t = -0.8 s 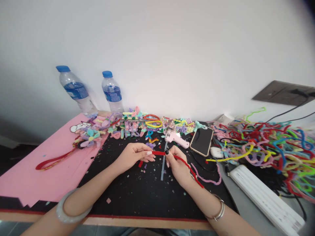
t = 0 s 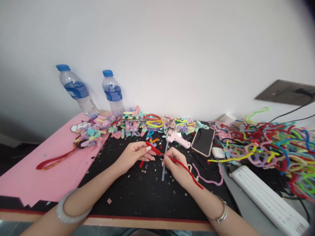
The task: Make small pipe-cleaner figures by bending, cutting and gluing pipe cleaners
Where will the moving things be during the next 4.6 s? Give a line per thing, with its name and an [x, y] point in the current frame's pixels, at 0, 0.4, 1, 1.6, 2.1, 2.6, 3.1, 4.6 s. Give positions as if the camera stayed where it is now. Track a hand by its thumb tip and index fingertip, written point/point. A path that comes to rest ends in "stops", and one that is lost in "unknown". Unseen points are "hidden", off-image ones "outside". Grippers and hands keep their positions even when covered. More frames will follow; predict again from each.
red pipe cleaner: [170, 158] [161, 152] [161, 161] [162, 163] [162, 163] [162, 159] [158, 154] [158, 162]
pink hot glue gun: [174, 136] [174, 136] [174, 136] [174, 136] [174, 136] [174, 136] [174, 136] [179, 143]
left hand: [152, 147]/[153, 150] [146, 142]/[147, 145] [152, 150]/[151, 155] [153, 156]/[152, 160] [151, 152]/[150, 155] [148, 148]/[148, 152] [140, 143]/[140, 144] [144, 146]/[143, 148]
right hand: [163, 155]/[166, 161] [164, 155]/[159, 151] [163, 154]/[163, 156] [169, 148]/[168, 152] [168, 148]/[169, 152] [176, 146]/[174, 140] [179, 144]/[180, 133] [177, 144]/[173, 151]

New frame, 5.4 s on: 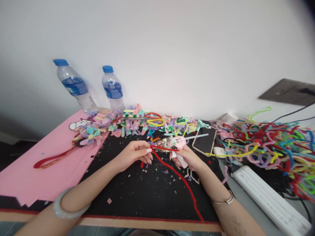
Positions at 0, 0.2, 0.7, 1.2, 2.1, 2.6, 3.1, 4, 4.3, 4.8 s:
red pipe cleaner: [165, 165] [166, 165] [165, 164] [164, 164] [163, 163] [162, 162] [162, 161] [160, 158] stops
left hand: [152, 150]/[150, 153] [152, 150]/[151, 153] [152, 150]/[150, 153] [151, 150]/[150, 153] [149, 148]/[149, 151] [148, 147]/[147, 150] [148, 147]/[146, 148] [146, 144]/[144, 146] [145, 144]/[144, 145] [143, 143]/[142, 143]

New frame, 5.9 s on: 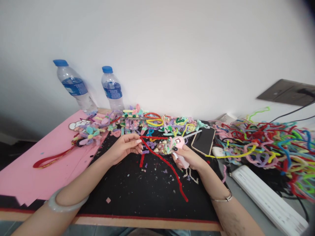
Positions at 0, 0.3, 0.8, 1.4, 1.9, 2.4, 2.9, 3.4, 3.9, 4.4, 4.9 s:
red pipe cleaner: [156, 155] [156, 155] [155, 154] [154, 153] [153, 153] [155, 155] [156, 158] [157, 159] [157, 160] stops

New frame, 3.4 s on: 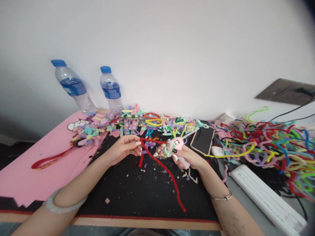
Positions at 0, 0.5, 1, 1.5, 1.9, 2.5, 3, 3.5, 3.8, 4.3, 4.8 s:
red pipe cleaner: [156, 159] [156, 160] [156, 161] [157, 161] [157, 162] [158, 164] [158, 165] [159, 166] stops
left hand: [141, 143]/[139, 145] [141, 144]/[140, 145] [141, 144]/[141, 146] [142, 145]/[141, 147] [143, 147]/[143, 147] [145, 148]/[144, 150] [146, 149]/[145, 151] [147, 150]/[146, 152] [147, 151]/[147, 153] stops

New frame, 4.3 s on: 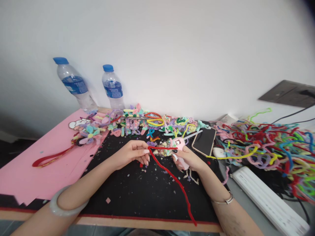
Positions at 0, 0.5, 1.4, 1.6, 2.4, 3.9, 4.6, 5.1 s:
red pipe cleaner: [161, 167] [162, 166] [165, 163] [165, 163] [166, 160] [165, 158] [165, 159] [164, 154]
pink hot glue gun: [178, 146] [177, 146] [177, 146] [177, 146] [176, 146] [176, 145] [177, 145] [182, 140]
right hand: [174, 151]/[176, 158] [174, 150]/[176, 158] [174, 150]/[176, 157] [173, 149]/[175, 158] [172, 148]/[172, 157] [172, 148]/[172, 155] [173, 147]/[172, 157] [179, 142]/[174, 151]

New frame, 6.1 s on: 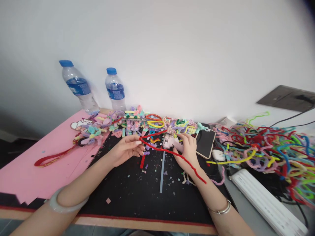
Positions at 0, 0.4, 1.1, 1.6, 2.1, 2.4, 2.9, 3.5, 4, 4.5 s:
red pipe cleaner: [160, 149] [164, 149] [165, 156] [167, 157] [165, 159] [165, 159] [166, 157] [166, 153] stops
left hand: [141, 143]/[140, 143] [145, 143]/[145, 144] [151, 151]/[149, 155] [150, 154]/[150, 154] [148, 156]/[151, 152] [148, 156]/[150, 154] stops
right hand: [176, 149]/[176, 137] [176, 152]/[177, 157] [174, 150]/[172, 143] [172, 148]/[174, 154] [170, 150]/[171, 155] [170, 151]/[170, 154] [171, 150]/[170, 149] [174, 147]/[176, 149] stops

